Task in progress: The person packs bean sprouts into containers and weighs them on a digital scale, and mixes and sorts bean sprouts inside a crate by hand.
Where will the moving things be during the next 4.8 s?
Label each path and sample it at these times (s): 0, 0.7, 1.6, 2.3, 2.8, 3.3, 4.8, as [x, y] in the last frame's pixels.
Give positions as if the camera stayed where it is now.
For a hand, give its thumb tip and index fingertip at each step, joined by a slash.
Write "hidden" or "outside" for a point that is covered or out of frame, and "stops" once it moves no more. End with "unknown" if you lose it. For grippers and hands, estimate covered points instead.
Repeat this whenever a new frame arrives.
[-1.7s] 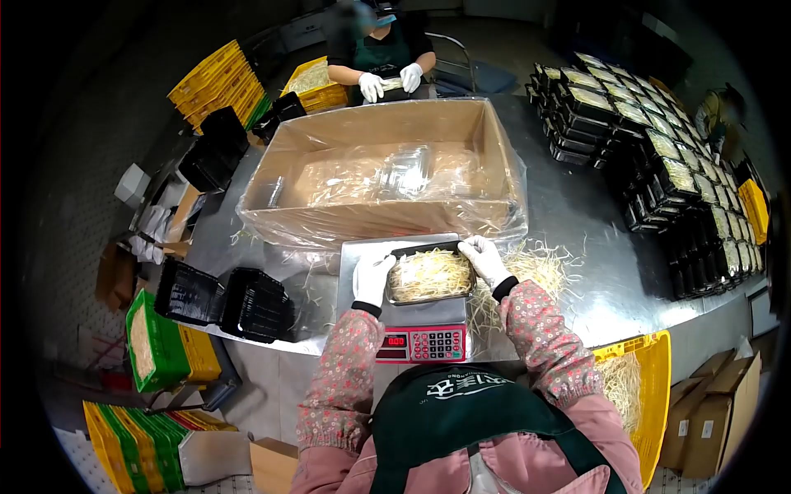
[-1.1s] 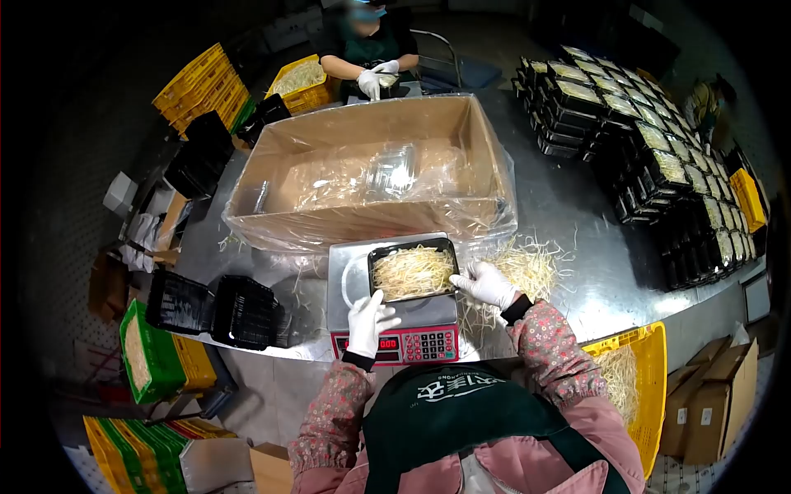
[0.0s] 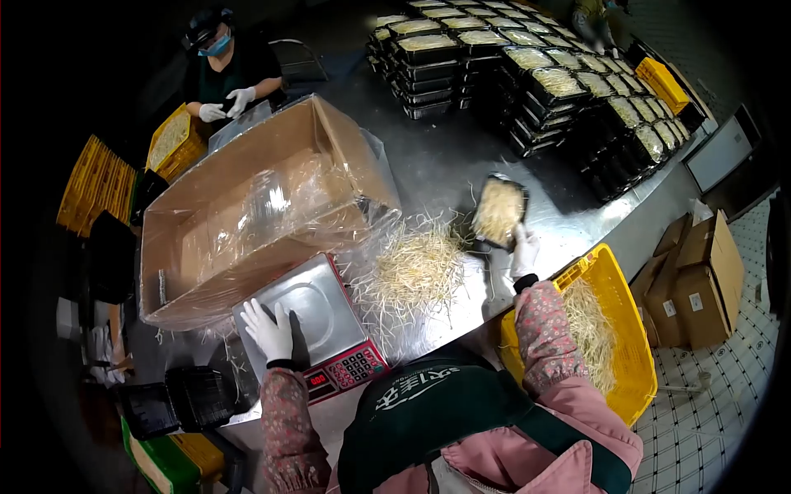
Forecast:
black plastic tray filled with bean sprouts: [499, 211] [523, 200] stops
black plastic tray: [200, 396] [200, 396] [146, 347] [449, 262] stops
large clump of bean sprouts: [588, 333] [588, 333] [588, 333] [588, 333] [588, 333] [613, 367] [607, 363]
left hand: [279, 308]/[253, 300] [232, 359]/[203, 360] [162, 370]/[164, 366] [461, 298]/[472, 281] [555, 381]/[589, 364] [585, 365]/[591, 369] [588, 368]/[607, 345]
right hand: [515, 226]/[515, 223] [531, 217]/[549, 218] [324, 306]/[320, 273] [562, 435]/[565, 428] [568, 396]/[596, 365] [582, 387]/[585, 380] [605, 353]/[609, 350]

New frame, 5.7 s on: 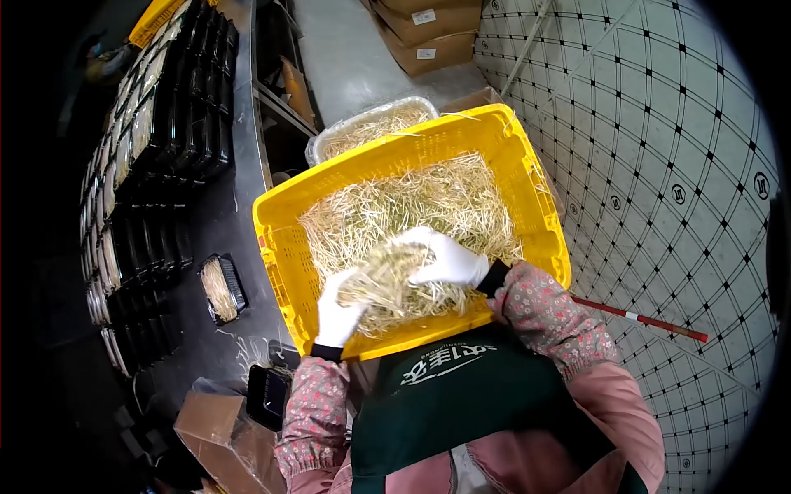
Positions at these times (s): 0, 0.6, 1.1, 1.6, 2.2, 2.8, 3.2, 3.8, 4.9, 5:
left hand: [368, 295]/[361, 274] [354, 318]/[335, 286] [340, 301]/[322, 278] [346, 283]/[330, 266] [330, 286]/[331, 273] [327, 285]/[341, 279] [323, 290]/[322, 279] [370, 254]/[351, 229] [352, 328]/[347, 320] [340, 317]/[334, 303]
right hand: [410, 279]/[395, 245] [452, 273]/[441, 232] [406, 272]/[406, 247] [395, 252]/[390, 226] [393, 237]/[387, 218] [343, 302]/[329, 283] [458, 196]/[455, 174] [448, 223]/[448, 192] [383, 285]/[373, 288] [376, 270]/[371, 268]

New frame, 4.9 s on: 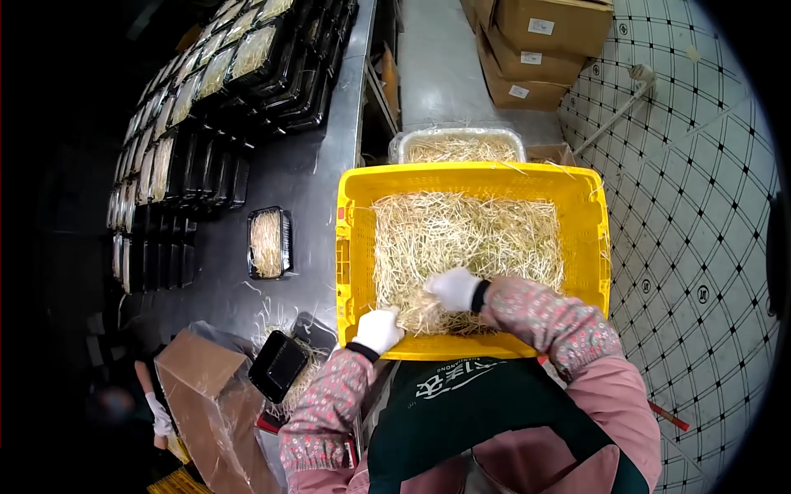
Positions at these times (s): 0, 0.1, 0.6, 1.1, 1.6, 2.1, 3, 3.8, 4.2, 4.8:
black plastic tray: [278, 364] [278, 364] [278, 364] [278, 364] [278, 364] [278, 364] [284, 361] [267, 359] [360, 300] [317, 325]
handful of bean sprouts: hidden hidden hidden hidden hidden [460, 283] [443, 274] [433, 263] [416, 259] [317, 328]
large clump of bean sprouts: [451, 259] [450, 261] [456, 260] [456, 268] [462, 259] [468, 258] [456, 266] stops
left hand: [399, 326]/[396, 317] [396, 312]/[393, 298] [410, 306]/[413, 287] [398, 303]/[400, 288] [429, 323]/[425, 268] [430, 285]/[436, 275] [260, 355]/[243, 350] [257, 389]/[253, 382] [317, 333]/[305, 304] [294, 357]/[290, 342]
right hand: [445, 296]/[433, 295] [449, 280]/[444, 276] [462, 303]/[440, 283] [501, 262]/[498, 245] [476, 309]/[497, 249] [490, 290]/[483, 279] [459, 293]/[468, 247] [454, 276]/[452, 258] [403, 303]/[419, 224] [437, 276]/[427, 257]

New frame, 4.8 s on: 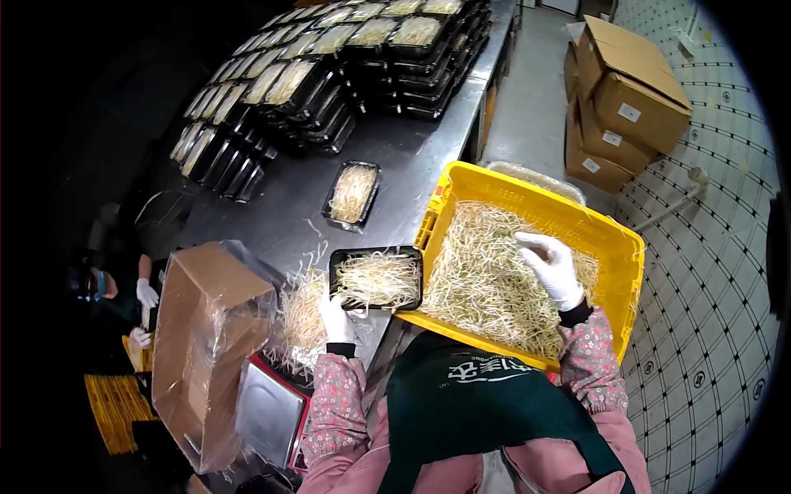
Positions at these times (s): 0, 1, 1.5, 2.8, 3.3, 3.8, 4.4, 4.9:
black plastic tray: [376, 278] [292, 288] stops
handful of bean sprouts: [376, 279] [291, 287] [293, 277] [292, 285] stops
left hand: [344, 295]/[347, 280] [273, 316]/[277, 318] [295, 278]/[291, 275] [554, 303]/[547, 288] [547, 294]/[537, 292] [556, 285]/[541, 292] [549, 281]/[535, 295] [533, 282]/[537, 293]
right hand: [523, 254]/[519, 238] [537, 270]/[535, 260] [571, 273]/[571, 264] [571, 254]/[582, 256] [570, 255]/[578, 262] [566, 259]/[570, 271] [569, 273]/[561, 272] [558, 290]/[561, 279]

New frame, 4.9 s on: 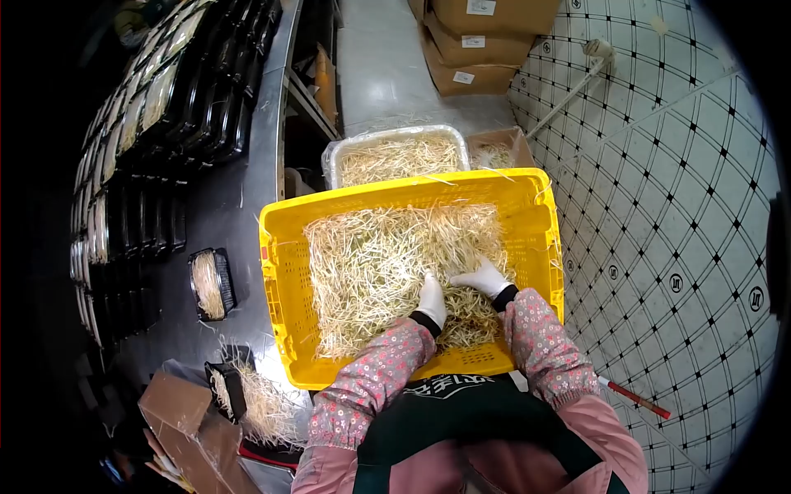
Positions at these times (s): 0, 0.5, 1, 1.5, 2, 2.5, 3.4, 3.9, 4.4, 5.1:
large clump of bean sprouts: [402, 278] [401, 277] [399, 281] [382, 286] [380, 290] [380, 289] [385, 283] [390, 277] [496, 246] [447, 267]
left hand: [426, 271]/[440, 274] [423, 299]/[433, 296] [329, 336]/[334, 334] [329, 326]/[337, 321] [320, 317]/[335, 308] [316, 312]/[333, 300] [326, 314]/[343, 305] [330, 302]/[354, 284] [388, 260]/[431, 260] [355, 293]/[392, 286]
right hand: [452, 281]/[453, 259] [452, 238]/[474, 206] [430, 228]/[438, 207] [363, 249]/[388, 215] [367, 259]/[383, 240] [356, 248]/[380, 217] [369, 238]/[393, 216] [406, 257]/[404, 254] [525, 273]/[547, 227] [402, 358]/[400, 306]

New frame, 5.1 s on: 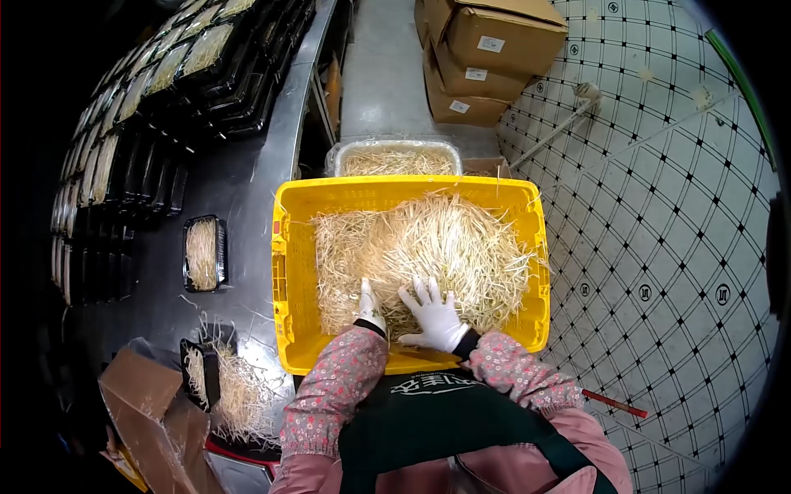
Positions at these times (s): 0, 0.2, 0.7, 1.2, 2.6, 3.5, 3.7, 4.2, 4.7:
large clump of bean sprouts: [447, 259] [440, 266] [460, 247] [451, 263] [466, 253] stops
left hand: [363, 273]/[396, 273] [364, 258]/[379, 264] [466, 252]/[431, 260] [369, 263]/[363, 261] [319, 335]/[317, 328] [326, 264]/[331, 275] [346, 264]/[342, 272] [347, 275]/[339, 267] [326, 272]/[320, 267]
right hand: [404, 340]/[405, 288] [459, 248]/[467, 228] [478, 254]/[493, 231] [449, 258]/[474, 226] [408, 263]/[397, 237] [384, 248]/[404, 219] [360, 272]/[378, 248] [402, 252]/[407, 235] [400, 243]/[416, 228]

